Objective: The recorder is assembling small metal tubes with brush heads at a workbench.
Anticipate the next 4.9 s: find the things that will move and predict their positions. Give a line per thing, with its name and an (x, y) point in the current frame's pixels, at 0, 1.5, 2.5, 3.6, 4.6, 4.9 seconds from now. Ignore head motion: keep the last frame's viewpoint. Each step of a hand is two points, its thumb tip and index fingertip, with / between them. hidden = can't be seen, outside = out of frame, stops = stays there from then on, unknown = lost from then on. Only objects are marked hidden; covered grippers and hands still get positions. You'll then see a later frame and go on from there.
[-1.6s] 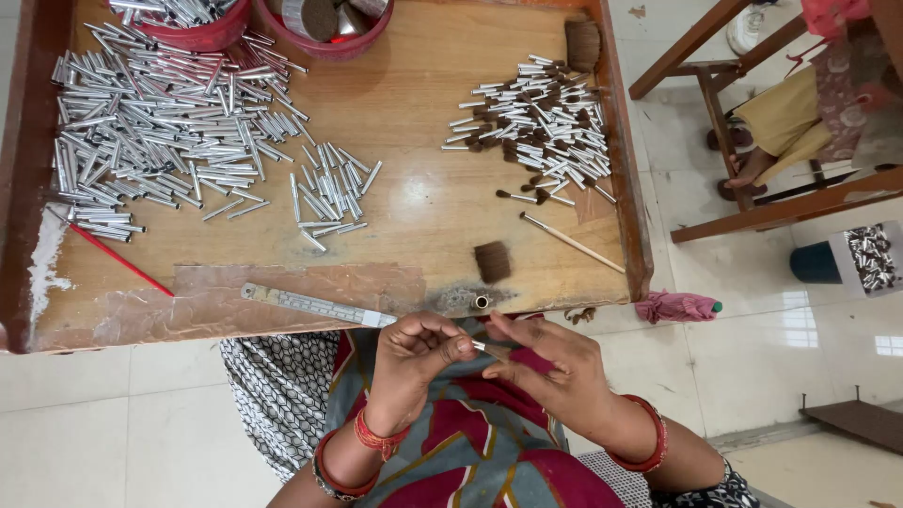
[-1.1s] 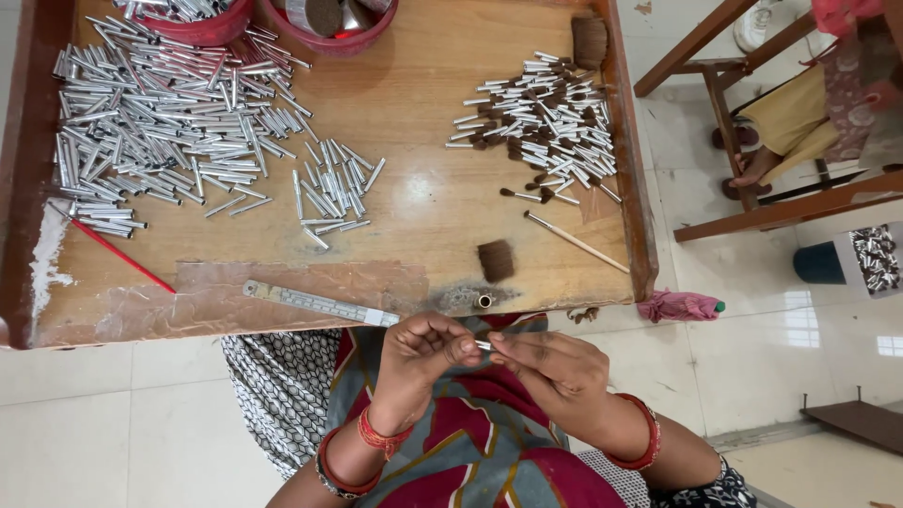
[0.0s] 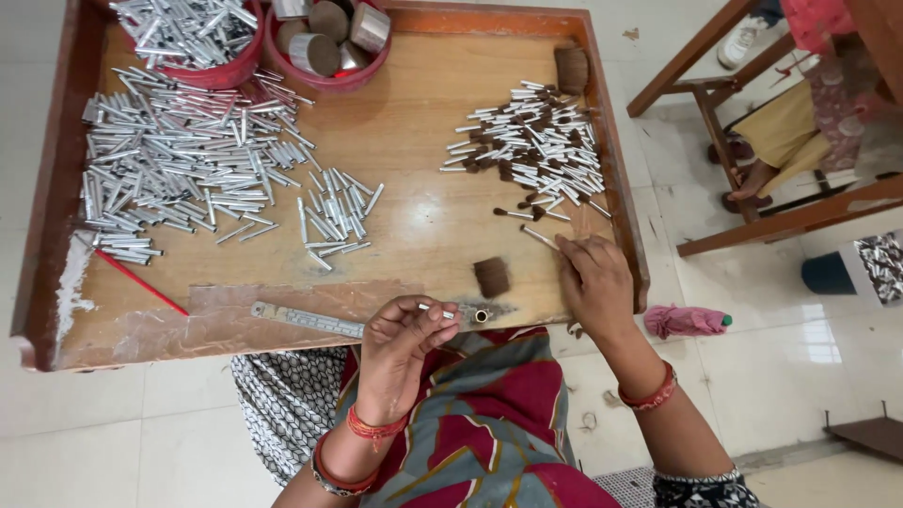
steel ruler: (319, 322) (319, 322) (319, 322) (325, 317) (329, 298) (329, 298)
thin wooden stick: (562, 250) (579, 258) stops
silver metal tube with brush tip: (436, 310) (471, 321) (472, 338) (412, 337) (529, 214) (529, 214)
left hand: (430, 313)/(435, 304) (475, 336)/(467, 321) (460, 363)/(445, 347) (367, 347)/(368, 319) (492, 264)/(494, 250) (497, 273)/(501, 264)
right hand: (564, 261)/(562, 239) (486, 328)/(485, 312) (475, 348)/(475, 341) (432, 349)/(419, 335) (542, 306)/(516, 292) (536, 301)/(512, 285)

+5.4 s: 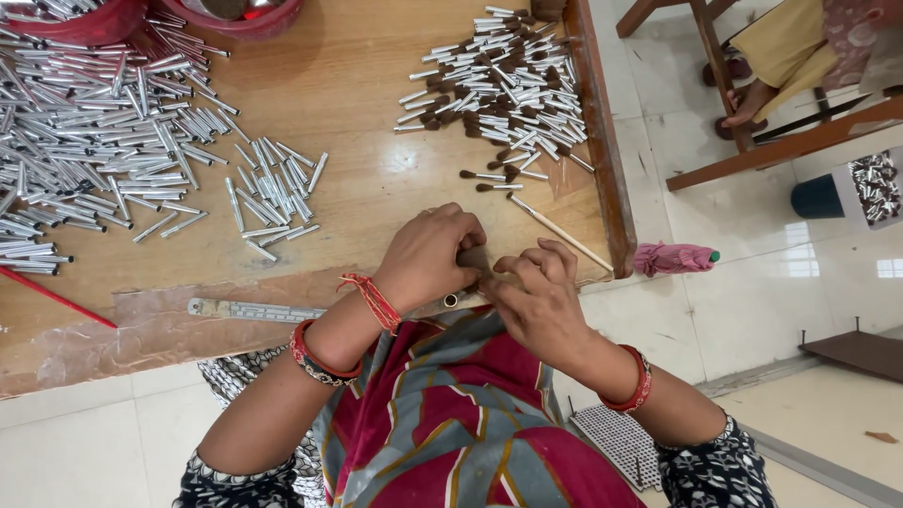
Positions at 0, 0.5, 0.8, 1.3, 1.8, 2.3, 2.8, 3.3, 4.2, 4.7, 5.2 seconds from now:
small brass cup mould: (450, 299) (450, 299) (450, 299) (450, 299) (450, 299) (450, 299) (469, 305) (456, 311) (465, 305) stops
small tuft of brown bristles: hidden hidden (477, 295) (466, 328) (466, 354) (429, 338) (463, 305) hidden hidden hidden hidden
left hand: (471, 273)/(474, 245) (468, 263)/(470, 227) (442, 271)/(428, 246) (453, 340)/(445, 323) (461, 352)/(462, 350) (450, 337)/(447, 338) (460, 317)/(459, 298) (453, 323)/(448, 297) (447, 331)/(433, 287) (464, 328)/(444, 304) (468, 326)/(446, 304)
right hand: (494, 297)/(486, 285) (498, 308)/(487, 299) (500, 308)/(484, 292) (493, 335)/(484, 317) (481, 369)/(472, 334) (497, 331)/(491, 320) (481, 309)/(474, 296) (475, 333)/(466, 295) (469, 313)/(459, 290) (473, 316)/(457, 291) (476, 319)/(457, 293)

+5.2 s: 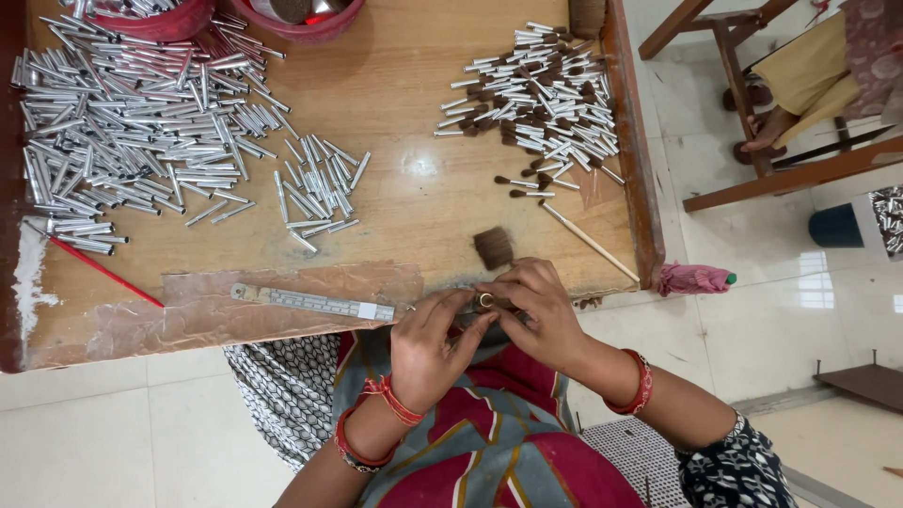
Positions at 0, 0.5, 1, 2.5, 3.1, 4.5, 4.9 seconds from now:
small tuft of brown bristles: hidden hidden (477, 297) (476, 345) (484, 343) (488, 352) (478, 348)
left hand: (489, 315)/(470, 292) (474, 308)/(468, 291) (475, 307)/(469, 295) (475, 349)/(479, 346) (441, 329)/(445, 323) (467, 345)/(465, 340) (462, 340)/(459, 335)
right hand: (495, 313)/(479, 286) (492, 320)/(477, 282) (483, 305)/(475, 287) (495, 363)/(482, 325) (502, 351)/(490, 339) (496, 357)/(497, 345) (491, 353)/(486, 339)

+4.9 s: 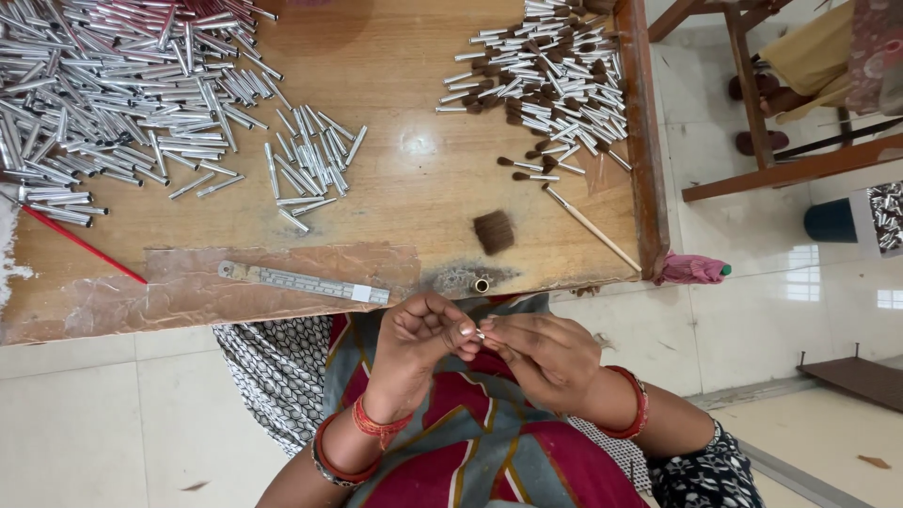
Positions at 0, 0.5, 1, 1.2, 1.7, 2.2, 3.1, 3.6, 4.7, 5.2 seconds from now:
thin wooden stick: (593, 227) (593, 227) (593, 227) (593, 227) (593, 227) (593, 227) (548, 305) (530, 323) (598, 223) (598, 223)
silver metal tube: (473, 333) (475, 329) (474, 322) (473, 322) (479, 328) (475, 320) (432, 287) (451, 294) (481, 309) (486, 316)
left hand: (466, 327)/(463, 321) (463, 321)/(459, 316) (459, 322)/(452, 312) (459, 323)/(453, 309) (464, 326)/(462, 317) (462, 325)/(455, 314) (440, 295)/(437, 277) (450, 303)/(444, 287) (482, 321)/(479, 310) (484, 326)/(483, 314)
right hand: (496, 342)/(493, 327) (494, 346)/(484, 316) (485, 359)/(488, 285) (498, 351)/(494, 303) (499, 345)/(492, 321) (486, 359)/(492, 308) (537, 303)/(527, 284) (516, 325)/(500, 307) (490, 309)/(492, 301) (493, 308)/(497, 302)

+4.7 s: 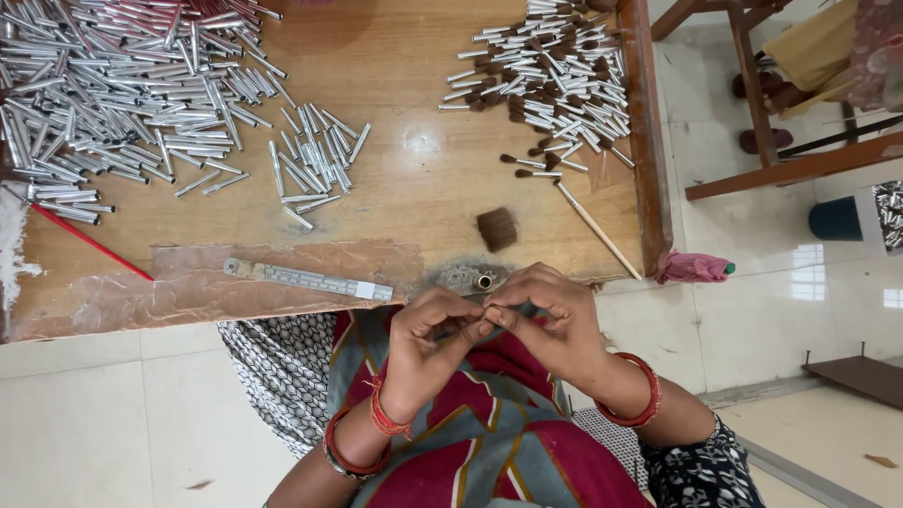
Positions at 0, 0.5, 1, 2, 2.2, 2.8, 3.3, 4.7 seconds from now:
steel ruler: (309, 279) (309, 279) (309, 279) (331, 284) (330, 285) (332, 275) stops
silver metal tube: (484, 313) (489, 320) (482, 317) (423, 307) (423, 307) (442, 322) (478, 322) (582, 162)
left hand: (486, 325)/(483, 314) (487, 330)/(486, 318) (472, 352)/(471, 355) (390, 324)/(381, 295) (391, 325)/(382, 296) (427, 339)/(403, 315) (480, 340)/(478, 328) (506, 241)/(511, 222)
right hand: (494, 313)/(495, 305) (496, 312)/(500, 306) (486, 331)/(488, 323) (440, 323)/(428, 308) (438, 324)/(429, 313) (454, 338)/(453, 324) (491, 324)/(487, 313) (548, 280)/(520, 260)

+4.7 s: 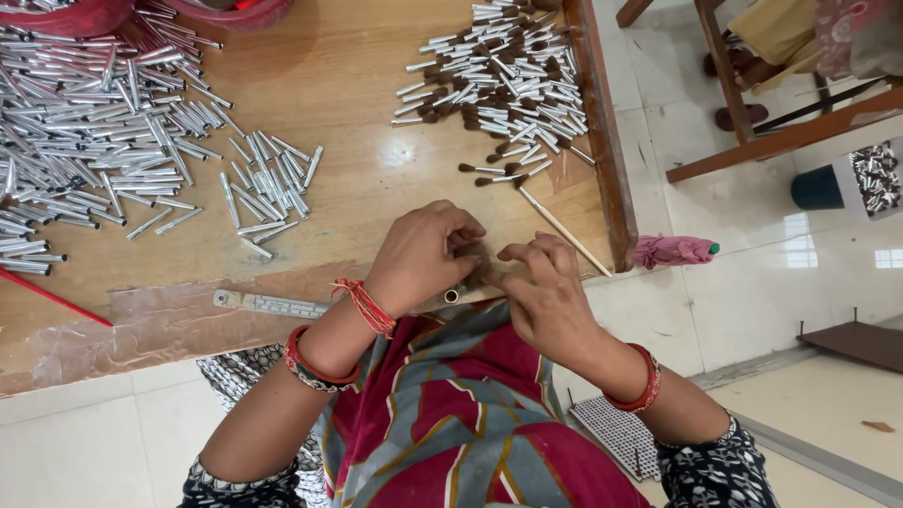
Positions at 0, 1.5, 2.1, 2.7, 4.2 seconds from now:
flat bundle of brown bristles: (471, 254) (463, 244) (464, 248) (473, 244) (460, 239)
small tuft of brown bristles: hidden (474, 304) (480, 268) (485, 294) (465, 342)
left hand: (470, 259)/(474, 239) (430, 313)/(420, 304) (469, 257)/(463, 243) (469, 252)/(467, 241) (467, 348)/(470, 345)
right hand: (517, 293)/(486, 277) (487, 311)/(482, 297) (491, 289)/(482, 270) (497, 304)/(488, 293) (475, 360)/(471, 339)

